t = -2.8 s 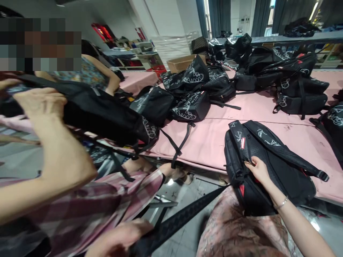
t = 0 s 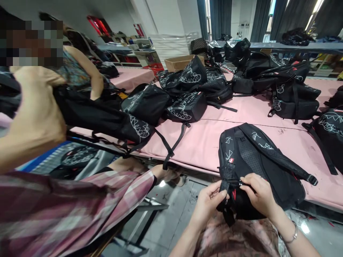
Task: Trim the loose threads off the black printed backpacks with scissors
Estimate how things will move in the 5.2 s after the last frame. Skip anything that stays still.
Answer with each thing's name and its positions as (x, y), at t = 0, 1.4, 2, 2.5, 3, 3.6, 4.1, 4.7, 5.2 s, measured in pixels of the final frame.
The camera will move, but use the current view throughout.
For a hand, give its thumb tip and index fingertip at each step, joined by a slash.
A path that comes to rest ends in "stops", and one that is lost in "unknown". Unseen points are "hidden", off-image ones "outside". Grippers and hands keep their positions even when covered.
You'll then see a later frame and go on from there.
black backpack with white print: (258, 170) (256, 170) (221, 162) (248, 171) (249, 171) (250, 170) stops
small red and black scissors: (241, 183) (247, 182) (240, 185) (234, 187) (233, 184) (229, 186) (240, 181) (250, 190) (247, 189)
left hand: (229, 193)/(231, 185) (202, 183)/(199, 176) (209, 199)/(210, 195) (216, 179)/(215, 174) (220, 188)/(221, 185) (217, 181)/(219, 186) (224, 183)/(225, 189) (223, 177)/(230, 187) (233, 188)/(232, 189)

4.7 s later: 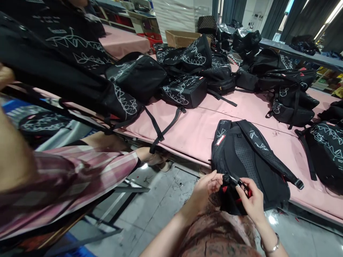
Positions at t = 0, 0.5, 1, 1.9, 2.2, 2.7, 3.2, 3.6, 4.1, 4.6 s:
black backpack with white print: (247, 165) (248, 166) (249, 166) (249, 166) (248, 166) (249, 164) (241, 165) (223, 164) (218, 165) (218, 164)
small red and black scissors: (243, 187) (240, 186) (239, 184) (241, 179) (236, 185) (252, 184) (291, 187) (254, 188) (247, 193) (251, 189)
left hand: (218, 171)/(223, 181) (227, 184)/(225, 184) (228, 186)/(227, 187) (218, 172)/(220, 183) (217, 172)/(221, 180) (220, 182)/(213, 183) (193, 159)/(193, 161) (234, 184)/(236, 167) (236, 193)/(238, 193) (230, 184)/(229, 193)
right hand: (238, 188)/(238, 182) (235, 189)/(234, 188) (235, 186)/(234, 188) (235, 178)/(236, 175) (233, 188)/(231, 180) (246, 183)/(245, 181) (288, 187)/(286, 184) (243, 192)/(245, 187) (232, 200)/(236, 198) (252, 194)/(249, 187)

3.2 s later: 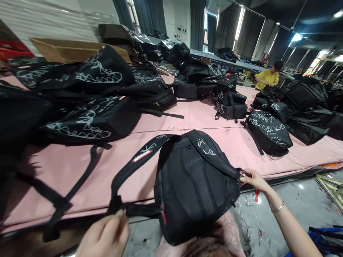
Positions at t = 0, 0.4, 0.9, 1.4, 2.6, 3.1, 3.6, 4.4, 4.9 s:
black backpack with white print: (196, 182) (169, 196) (159, 203) (159, 201) (162, 200) (161, 207) (168, 200) (160, 202) (160, 201)
small red and black scissors: (244, 175) (212, 199) (204, 211) (207, 204) (207, 210) (207, 214) (202, 224) (202, 203) (196, 207)
left hand: (125, 215)/(126, 216) (187, 212)/(184, 191) (189, 221)/(192, 221) (180, 217)/(181, 227) (179, 220)/(184, 228) (176, 221)/(178, 231) (186, 207)/(176, 220) (176, 199)/(178, 204) (177, 200)/(177, 206)
right hand: (241, 177)/(241, 174) (201, 212)/(204, 203) (188, 233)/(195, 224) (208, 209)/(205, 203) (209, 212)/(205, 210) (210, 220)/(204, 213) (200, 233)/(194, 233) (202, 206)/(197, 202) (198, 210)/(194, 206)

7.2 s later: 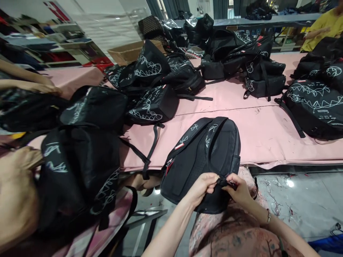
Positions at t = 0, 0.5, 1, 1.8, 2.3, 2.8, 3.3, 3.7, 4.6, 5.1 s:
small red and black scissors: (231, 184) (234, 179) (241, 178) (240, 175) (234, 179) (235, 177) (234, 176) (242, 173) (239, 175) (237, 176)
left hand: (221, 178)/(216, 185) (223, 181)/(223, 179) (229, 185)/(227, 184) (223, 173)/(215, 180) (222, 169)/(213, 176) (224, 168)/(215, 176) (224, 168)/(215, 175) (224, 169)/(219, 176) (225, 177)/(225, 178) (224, 176)/(223, 179)
right hand: (224, 187)/(227, 187) (225, 185)/(227, 181) (239, 180)/(236, 182) (238, 177)/(235, 175) (235, 182)/(232, 178) (235, 180)/(232, 176) (234, 179)/(231, 177) (239, 174)/(237, 174) (237, 177)/(235, 177) (236, 179)/(234, 177)

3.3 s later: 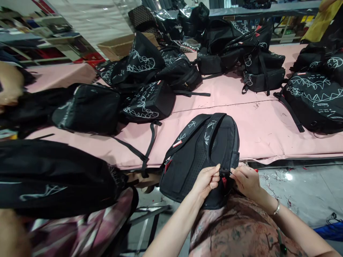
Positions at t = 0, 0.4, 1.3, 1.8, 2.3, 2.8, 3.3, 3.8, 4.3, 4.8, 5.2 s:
small red and black scissors: (232, 173) (241, 170) (237, 172) (236, 173) (238, 170) (236, 192) (247, 165) (240, 175) (237, 176) (235, 172) (242, 163)
left hand: (222, 165)/(213, 173) (222, 166)/(217, 174) (223, 174)/(223, 175) (222, 174)/(221, 176) (223, 174)/(222, 174) (214, 171)/(216, 176) (219, 180)/(227, 178) (190, 163)/(197, 160) (227, 174)/(229, 178) (228, 175)/(229, 180) (226, 179)/(230, 179)
right hand: (233, 176)/(229, 174) (238, 171)/(235, 171) (236, 174)/(233, 174) (234, 176)/(232, 174) (237, 169)/(236, 172) (233, 196)/(234, 198) (238, 172)/(239, 178) (234, 178)/(237, 182) (242, 178)/(239, 172) (236, 177)/(233, 175) (237, 167)/(236, 161)

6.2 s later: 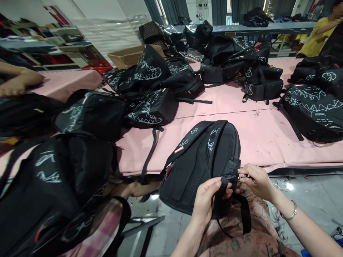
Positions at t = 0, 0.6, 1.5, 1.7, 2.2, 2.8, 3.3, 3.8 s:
black backpack with white print: (201, 166) (202, 166) (196, 173) (196, 174) (196, 176) (193, 177) (192, 169) (190, 167)
small red and black scissors: (242, 175) (239, 177) (217, 155) (220, 158) (229, 159) (224, 158) (223, 141) (219, 133)
left hand: (223, 183)/(226, 180) (226, 185)/(229, 184) (210, 171)/(205, 163) (209, 164)/(207, 154) (211, 159)/(213, 159) (206, 153)/(210, 160) (213, 128)/(212, 126) (206, 128)/(207, 129)
right hand: (241, 179)/(237, 173) (242, 181)/(238, 179) (211, 161)/(216, 163) (213, 165)/(221, 166) (225, 161)/(225, 158) (226, 159)/(226, 158) (223, 141)/(224, 141) (219, 134)/(220, 134)

